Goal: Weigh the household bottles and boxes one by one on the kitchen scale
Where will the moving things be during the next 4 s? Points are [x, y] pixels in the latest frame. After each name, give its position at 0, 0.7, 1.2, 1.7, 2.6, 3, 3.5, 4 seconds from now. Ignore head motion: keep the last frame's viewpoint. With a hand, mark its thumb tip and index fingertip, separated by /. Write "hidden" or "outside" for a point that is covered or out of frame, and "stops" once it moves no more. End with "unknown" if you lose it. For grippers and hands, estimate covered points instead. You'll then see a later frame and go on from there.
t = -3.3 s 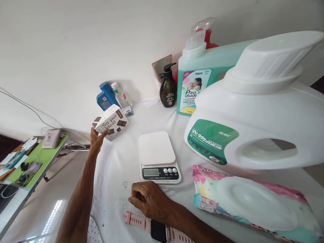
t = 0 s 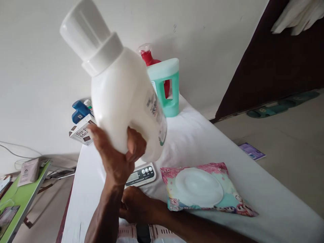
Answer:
white laundry detergent bottle: [124, 98] [106, 134] [110, 135] [111, 135] [111, 135] [111, 134] [84, 137] [80, 139]
left hand: [76, 119]/[128, 156] [65, 149]/[98, 174] [75, 152]/[108, 175] [100, 158]/[103, 173] [86, 165]/[100, 157] [98, 148]/[103, 156] [57, 141]/[61, 149] [57, 144]/[60, 150]

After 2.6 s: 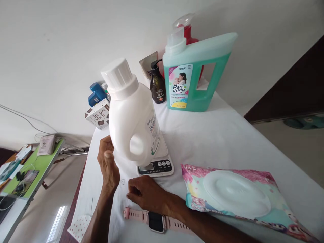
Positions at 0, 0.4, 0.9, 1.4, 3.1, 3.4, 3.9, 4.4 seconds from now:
white laundry detergent bottle: [134, 120] [134, 119] [103, 120] [96, 122] [95, 114] stops
pink and teal wet wipes pack: [237, 197] [237, 197] [237, 197] [237, 197] [175, 137] [152, 138] [149, 138] [149, 140]
left hand: [108, 148]/[119, 142] [125, 132]/[126, 141] [81, 119]/[82, 128] [77, 123]/[78, 130] [177, 159]/[162, 127] [151, 151]/[143, 131] [149, 150]/[133, 126] [109, 153]/[117, 152]

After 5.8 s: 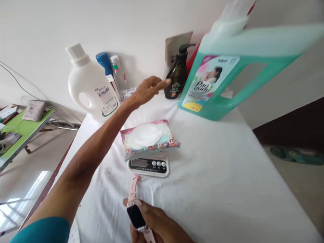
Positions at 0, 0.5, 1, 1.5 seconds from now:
pink and teal wet wipes pack: [148, 138] [148, 138] [146, 138] [99, 140]
pink smartwatch: [136, 216] [124, 227] outside outside
left hand: [169, 81]/[162, 86] [141, 170]/[133, 130] [134, 155]/[125, 135] [88, 156]/[78, 143]
right hand: [141, 197]/[126, 215] [128, 210]/[110, 217] [112, 234]/[98, 228] outside/[97, 241]

